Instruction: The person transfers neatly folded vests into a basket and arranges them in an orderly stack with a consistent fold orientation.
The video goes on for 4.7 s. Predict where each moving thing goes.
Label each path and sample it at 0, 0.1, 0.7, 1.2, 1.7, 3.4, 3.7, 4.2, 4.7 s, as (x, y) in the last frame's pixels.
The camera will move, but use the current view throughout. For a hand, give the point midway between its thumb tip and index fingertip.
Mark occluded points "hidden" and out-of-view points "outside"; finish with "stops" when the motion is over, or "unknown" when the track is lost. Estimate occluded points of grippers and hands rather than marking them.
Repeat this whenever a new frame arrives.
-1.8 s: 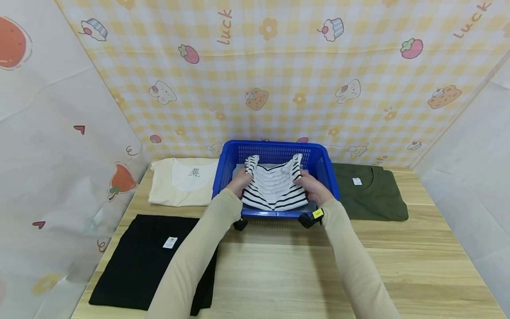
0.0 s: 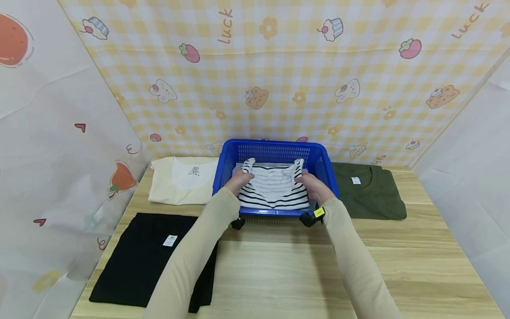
black folded vest: (153, 258) (153, 258) (153, 258) (153, 258) (153, 258) (153, 258) (153, 258) (167, 265) (164, 267)
left hand: (246, 173) (246, 173) (244, 172) (243, 170) (235, 173) (134, 225) (131, 227) (129, 230) unknown
right hand: (295, 175) (295, 176) (293, 177) (300, 178) (297, 182) (215, 253) (213, 251) (208, 249) (205, 250)

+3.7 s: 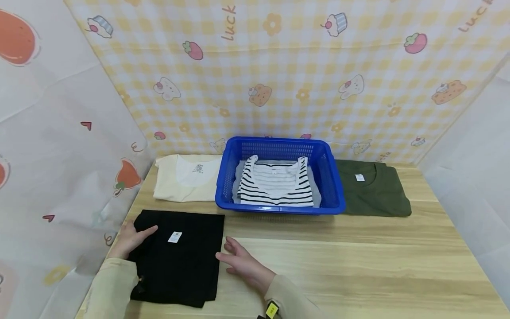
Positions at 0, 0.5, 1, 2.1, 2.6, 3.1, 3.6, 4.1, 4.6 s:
black folded vest: (176, 256) (172, 258) (170, 261) (169, 267) (168, 269) (169, 266) (167, 263) (155, 261) (146, 255)
right hand: (217, 248) (212, 246) (209, 246) (205, 249) (202, 251) (203, 249) (204, 247) (203, 241) (203, 230)

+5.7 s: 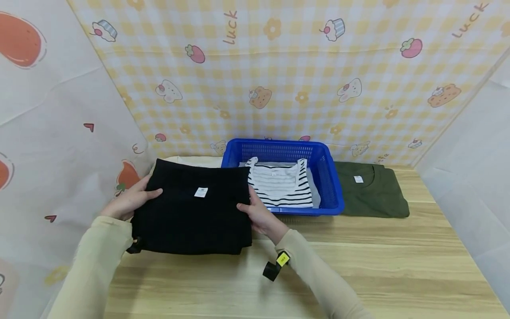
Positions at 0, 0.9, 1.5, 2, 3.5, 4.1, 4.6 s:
black folded vest: (195, 208) (227, 194) (248, 186) (261, 180) (274, 176) stops
left hand: (157, 177) (188, 168) (211, 161) (223, 153) (242, 149) (244, 153) (244, 155)
right hand: (236, 192) (265, 179) (288, 173) (299, 167) (307, 161) (308, 165) (307, 166)

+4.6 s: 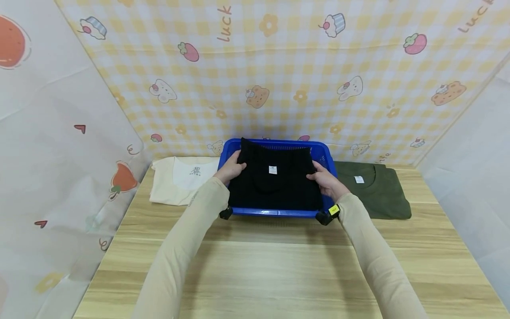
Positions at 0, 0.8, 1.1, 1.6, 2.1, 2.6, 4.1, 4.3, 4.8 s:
left hand: (241, 155) (240, 158) (241, 160) (240, 160) (240, 159) (238, 159) (240, 158) (243, 157) (261, 163)
right hand: (306, 167) (305, 166) (304, 167) (304, 167) (304, 168) (305, 168) (309, 168) (313, 167) (330, 166)

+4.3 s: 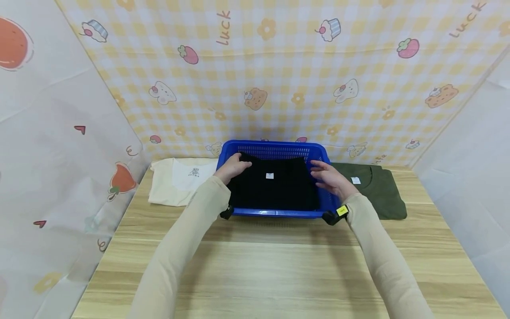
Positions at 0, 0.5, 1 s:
left hand: (242, 157) (260, 164) (292, 182)
right hand: (310, 167) (327, 166) (352, 170)

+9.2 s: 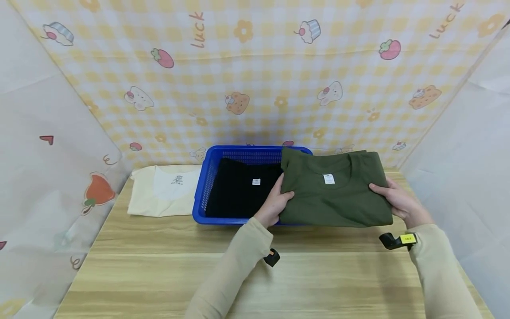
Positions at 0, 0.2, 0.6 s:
olive green folded vest: (334, 189) (327, 188) (311, 186)
left hand: (287, 180) (280, 179) (266, 177)
right hand: (366, 179) (359, 179) (344, 178)

